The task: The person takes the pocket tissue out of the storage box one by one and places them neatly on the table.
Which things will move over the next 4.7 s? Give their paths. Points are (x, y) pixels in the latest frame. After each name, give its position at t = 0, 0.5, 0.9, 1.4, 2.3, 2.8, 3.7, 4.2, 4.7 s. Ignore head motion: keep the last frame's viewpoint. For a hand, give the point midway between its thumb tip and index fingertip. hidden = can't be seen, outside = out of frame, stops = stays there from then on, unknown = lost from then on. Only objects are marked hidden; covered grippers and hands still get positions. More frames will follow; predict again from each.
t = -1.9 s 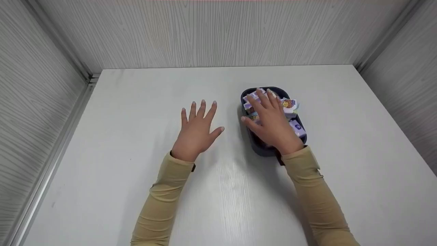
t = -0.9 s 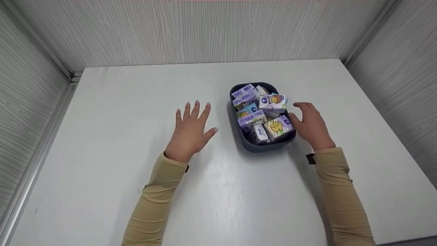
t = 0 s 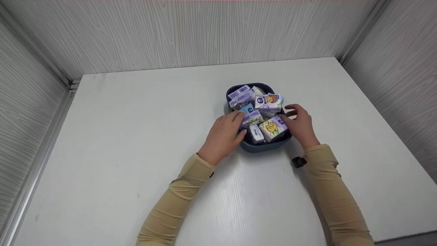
purple tissue pack with white cat: (251, 120) (253, 120) (250, 119) (239, 119) (198, 138) (183, 128) (157, 113) stops
left hand: (241, 119) (246, 117) (244, 114) (234, 118) (203, 144) (187, 132) (159, 113) (161, 111) (192, 107)

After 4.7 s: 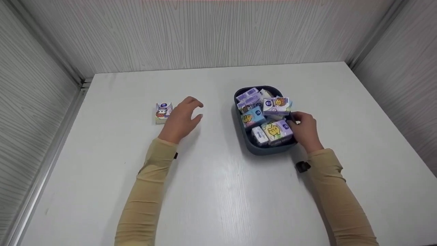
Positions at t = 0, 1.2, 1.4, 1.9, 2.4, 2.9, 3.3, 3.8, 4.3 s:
purple tissue pack with orange cartoon: (259, 137) (262, 138) (262, 136) (261, 131) (229, 128) (207, 133) (206, 138) (200, 135) (189, 122)
left hand: (201, 108) (259, 134) (259, 131) (260, 122) (229, 113) (205, 119) (204, 124) (211, 135) (195, 124)

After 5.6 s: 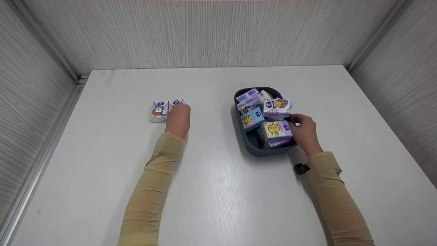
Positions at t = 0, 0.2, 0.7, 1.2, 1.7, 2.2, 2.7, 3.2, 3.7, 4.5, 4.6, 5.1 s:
blue tissue pack with yellow cartoon: (252, 119) (252, 119) (252, 119) (252, 119) (254, 114) (256, 118) (256, 118) (256, 119) (259, 119) (245, 112) (236, 112) (215, 122)
left hand: (183, 110) (182, 110) (195, 110) (227, 111) (262, 125) (254, 116) (252, 115) (254, 116) (258, 115) (244, 107) (235, 107) (217, 117)

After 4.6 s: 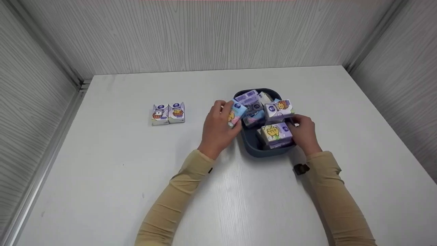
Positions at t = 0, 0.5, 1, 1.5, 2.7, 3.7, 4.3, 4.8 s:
blue tissue pack with yellow cartoon: (235, 113) (215, 124) (214, 133) hidden (202, 116) (190, 111) stops
left hand: (234, 109) (217, 119) (214, 132) (213, 138) (207, 117) (202, 108) (263, 125) (271, 134)

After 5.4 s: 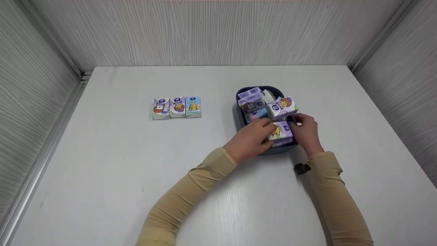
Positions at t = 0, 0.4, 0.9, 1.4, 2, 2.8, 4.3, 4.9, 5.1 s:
purple tissue pack with yellow cat: (279, 131) (269, 123) (231, 109) (218, 119) (218, 118) (212, 110) (209, 108) stops
white-purple tissue pack with orange cartoon: (282, 107) (282, 107) (282, 107) (282, 107) (282, 107) (282, 107) (282, 107) (276, 107) (271, 109)
left hand: (272, 132) (261, 124) (227, 110) (214, 121) (214, 120) (214, 112) (229, 99) (280, 111) (282, 113)

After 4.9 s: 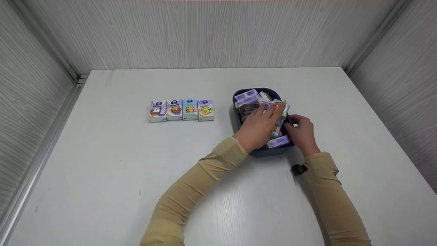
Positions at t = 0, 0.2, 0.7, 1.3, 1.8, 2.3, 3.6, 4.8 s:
white-purple tissue pack with orange cartoon: (272, 109) (267, 111) (265, 111) (263, 110) (258, 104) (229, 102) (227, 130) (221, 111)
left hand: (276, 113) (278, 114) (279, 118) (271, 121) (265, 110) (234, 104) (233, 135) (224, 114)

